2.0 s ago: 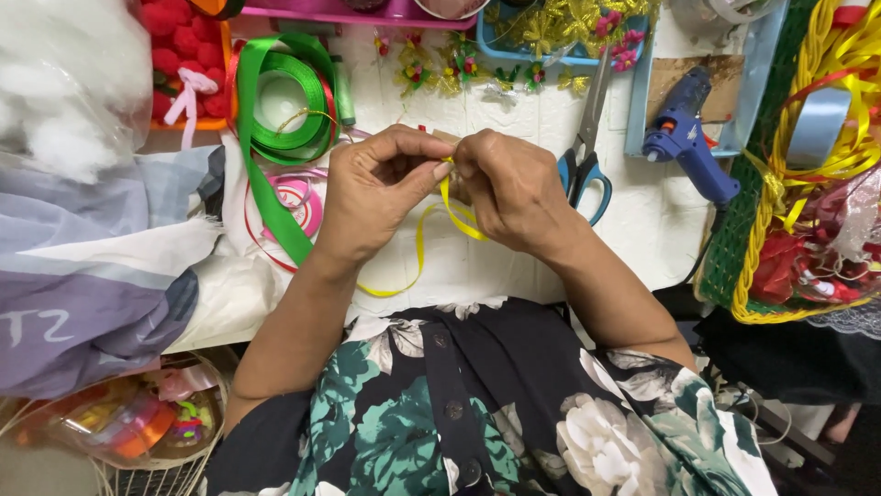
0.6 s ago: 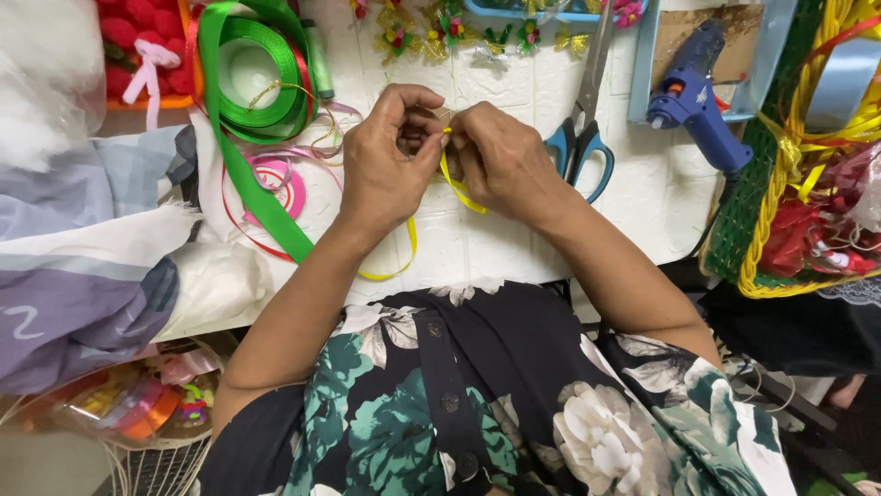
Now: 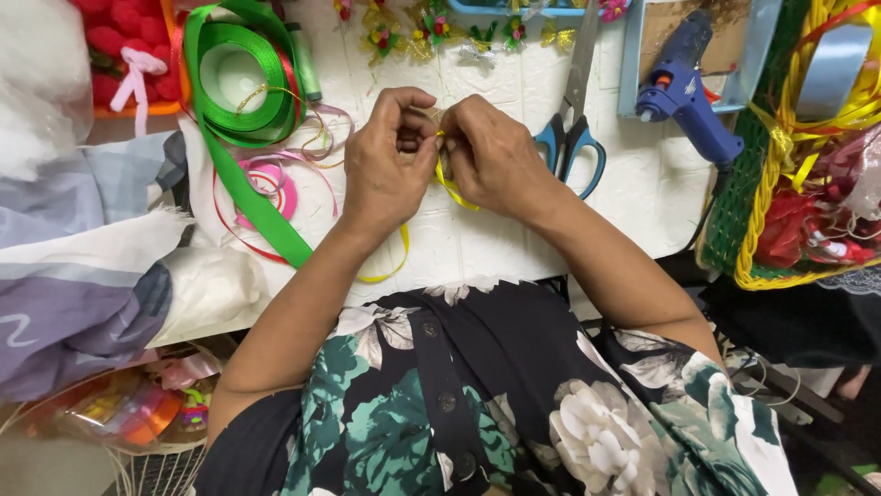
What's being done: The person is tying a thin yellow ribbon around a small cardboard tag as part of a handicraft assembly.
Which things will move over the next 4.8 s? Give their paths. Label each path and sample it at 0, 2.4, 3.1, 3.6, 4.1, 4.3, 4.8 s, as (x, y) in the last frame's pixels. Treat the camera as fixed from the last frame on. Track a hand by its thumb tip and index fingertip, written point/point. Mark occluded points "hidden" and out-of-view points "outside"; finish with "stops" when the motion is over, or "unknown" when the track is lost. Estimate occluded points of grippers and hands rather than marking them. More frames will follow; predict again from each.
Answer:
thin yellow ribbon: (442, 172) (416, 187) (410, 193) (418, 190) (420, 187) (419, 185) (413, 183)
needle with thin thread: (436, 117) (621, 111) (434, 147) (438, 134) (427, 137) (426, 128) (445, 122)
left hand: (430, 140)/(428, 105) (421, 141)/(423, 119) (419, 149)/(423, 127) (415, 144)/(421, 125) (417, 148)/(419, 123) (417, 147)/(416, 129) (408, 141)/(413, 121)
right hand: (463, 137)/(451, 133) outside (455, 137)/(448, 157) (455, 131)/(453, 138) (442, 133)/(433, 129) (460, 124)/(433, 113) (478, 125)/(475, 45)

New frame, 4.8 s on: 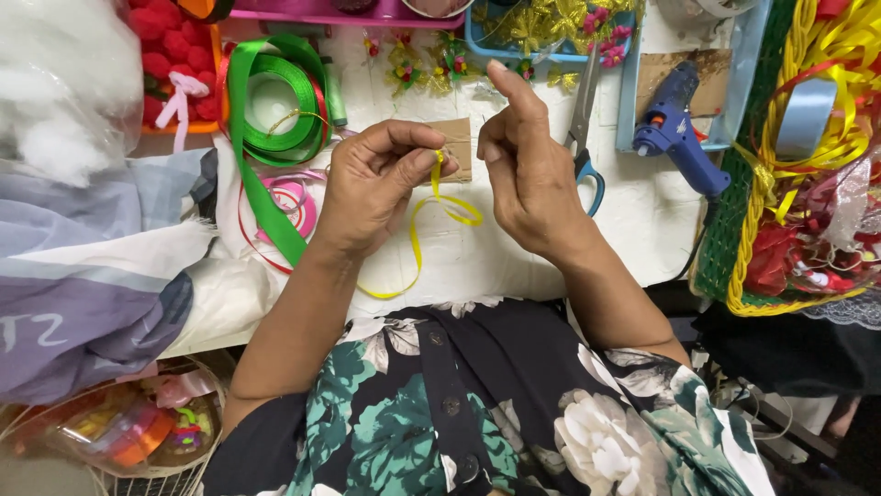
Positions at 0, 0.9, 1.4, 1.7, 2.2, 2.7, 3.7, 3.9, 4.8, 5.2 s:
thin yellow ribbon: (435, 196) (455, 187) (443, 192) (439, 191) (433, 191) (438, 190) stops
needle with thin thread: (468, 141) (464, 150) (455, 150) (470, 140) (470, 161) (450, 173) (451, 174) (449, 172) (453, 170) (453, 165)
left hand: (432, 157)/(438, 139) (449, 158)/(457, 148) (444, 149)/(450, 138) (422, 138)/(430, 125) (429, 151)/(428, 133) (438, 164)/(431, 148) (439, 167)/(431, 156) (437, 165)/(429, 153) (446, 171)/(436, 158) (446, 172)/(436, 157)
right hand: (497, 145)/(501, 72) (466, 153)/(491, 59) (453, 158)/(452, 160) (482, 137)/(478, 145) (486, 161)/(483, 165) (463, 180)/(459, 187) (465, 173)/(456, 180) (464, 172)/(457, 180) (470, 172)/(463, 181) (465, 165)/(461, 174)

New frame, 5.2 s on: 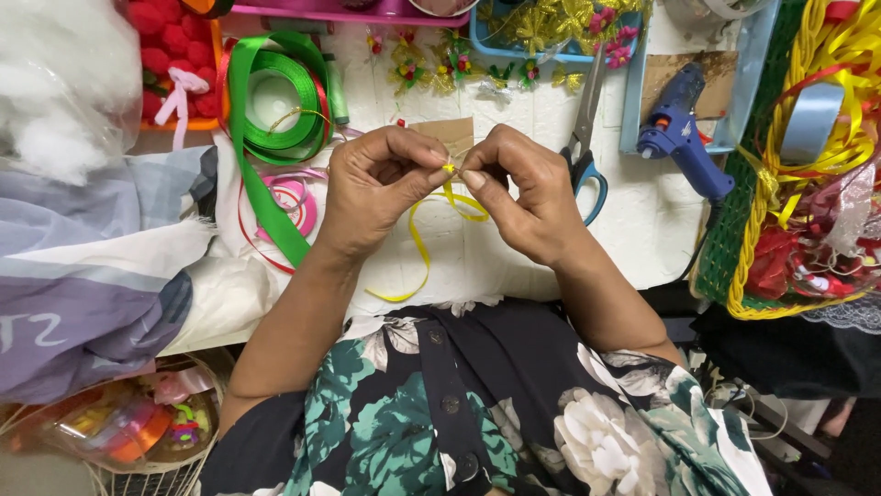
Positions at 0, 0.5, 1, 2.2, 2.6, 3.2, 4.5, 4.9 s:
thin yellow ribbon: (449, 193) (449, 191) (479, 188) (448, 192) stops
needle with thin thread: (458, 168) (458, 164) (498, 150) (452, 149) stops
left hand: (451, 175)/(441, 159) (451, 175)/(439, 161) (487, 153)/(481, 148) (443, 157)/(443, 156) (443, 157)/(441, 158) (444, 160)/(447, 163) (439, 161)/(440, 159) (439, 162)/(439, 160)
right hand: (471, 168)/(466, 177) (470, 159)/(462, 163) (511, 141)/(506, 145) (459, 157)/(455, 161) stops

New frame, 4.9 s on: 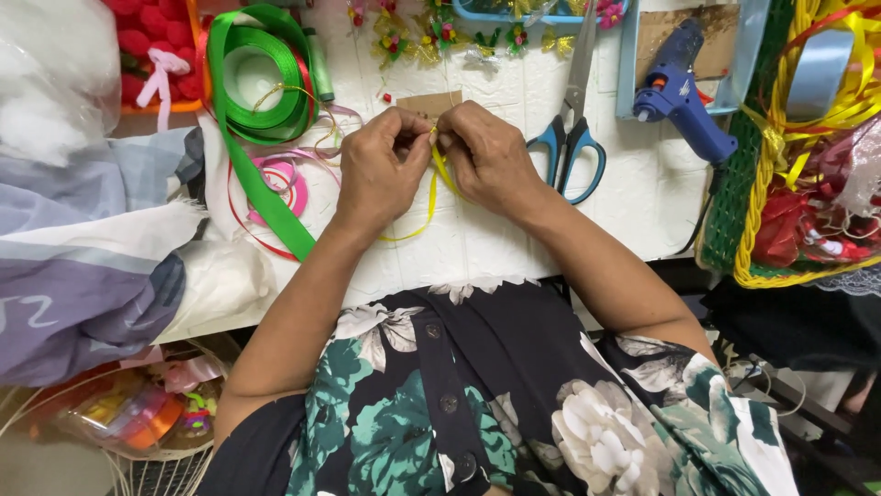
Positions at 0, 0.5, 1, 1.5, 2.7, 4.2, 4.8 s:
thin yellow ribbon: (436, 163) (436, 165) (436, 166) (435, 173) (432, 181) (424, 162) (421, 168)
needle with thin thread: (435, 128) (434, 129) (434, 130) hidden hidden (435, 113) (477, 98)
right hand: (447, 130)/(440, 138) (448, 132)/(438, 140) (447, 134)/(438, 141) (450, 132)/(442, 134) (456, 131)/(447, 137) (454, 126)/(446, 123) (541, 70)/(543, 75)

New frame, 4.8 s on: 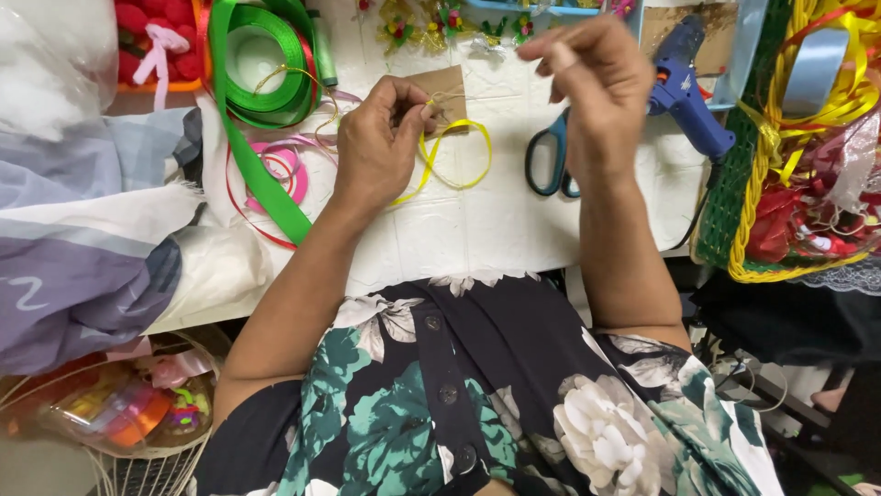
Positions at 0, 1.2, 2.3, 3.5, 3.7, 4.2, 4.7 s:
thin yellow ribbon: (427, 154) (421, 176) stops
needle with thin thread: (489, 80) (471, 130) (489, 141) (437, 140) (438, 139) (439, 127) (434, 125)
left hand: (421, 108)/(423, 106) (426, 142)/(422, 129) (423, 127)/(429, 128) stops
right hand: (555, 53)/(556, 58) (490, 121)/(490, 126) (510, 120)/(507, 133) (452, 139)/(442, 149) (452, 138)/(440, 150) (456, 130)/(443, 142) (450, 134)/(442, 148)

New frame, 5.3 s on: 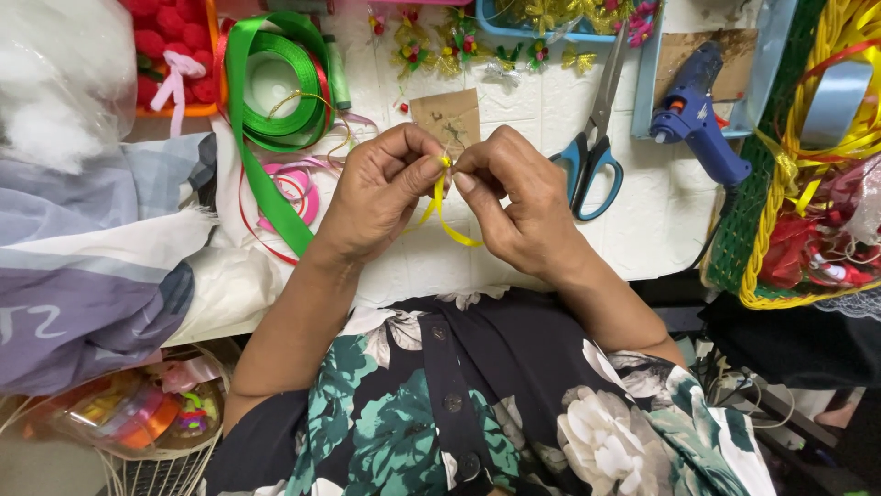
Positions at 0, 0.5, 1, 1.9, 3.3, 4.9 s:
thin yellow ribbon: (438, 197) (439, 192) (444, 193) (440, 175) (451, 199) (429, 198)
needle with thin thread: (450, 161) (450, 144) (455, 147) hidden (465, 144) hidden
left hand: (438, 159)/(442, 157) (438, 151)/(441, 146) (445, 160)/(447, 156) (436, 132)/(437, 130) (443, 174)/(445, 168) (411, 117)/(411, 115)
right hand: (460, 170)/(454, 176) (458, 152)/(456, 160) (460, 158)/(457, 171) (453, 134)/(445, 136) (491, 170)/(482, 155) unknown

